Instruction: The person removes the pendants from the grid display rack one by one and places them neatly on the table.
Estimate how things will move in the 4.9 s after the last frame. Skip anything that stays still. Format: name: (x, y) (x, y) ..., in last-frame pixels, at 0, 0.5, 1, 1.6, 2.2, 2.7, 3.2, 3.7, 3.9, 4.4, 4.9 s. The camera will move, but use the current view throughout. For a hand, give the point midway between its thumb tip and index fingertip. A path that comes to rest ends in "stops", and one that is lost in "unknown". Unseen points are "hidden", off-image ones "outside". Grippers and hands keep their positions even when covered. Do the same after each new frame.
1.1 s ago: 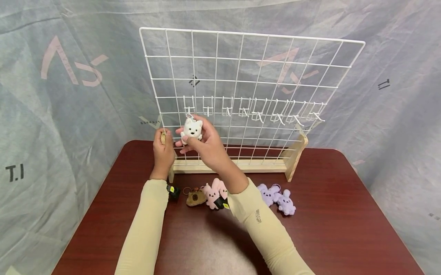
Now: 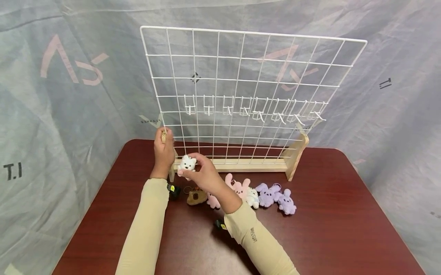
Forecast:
white plush cat pendant: (187, 165) (183, 176) (182, 183) (181, 194) stops
right hand: (181, 166) (178, 176) (177, 179) (177, 189) (178, 193) (181, 190) (194, 194) (196, 199) (197, 200) (198, 196) (211, 184)

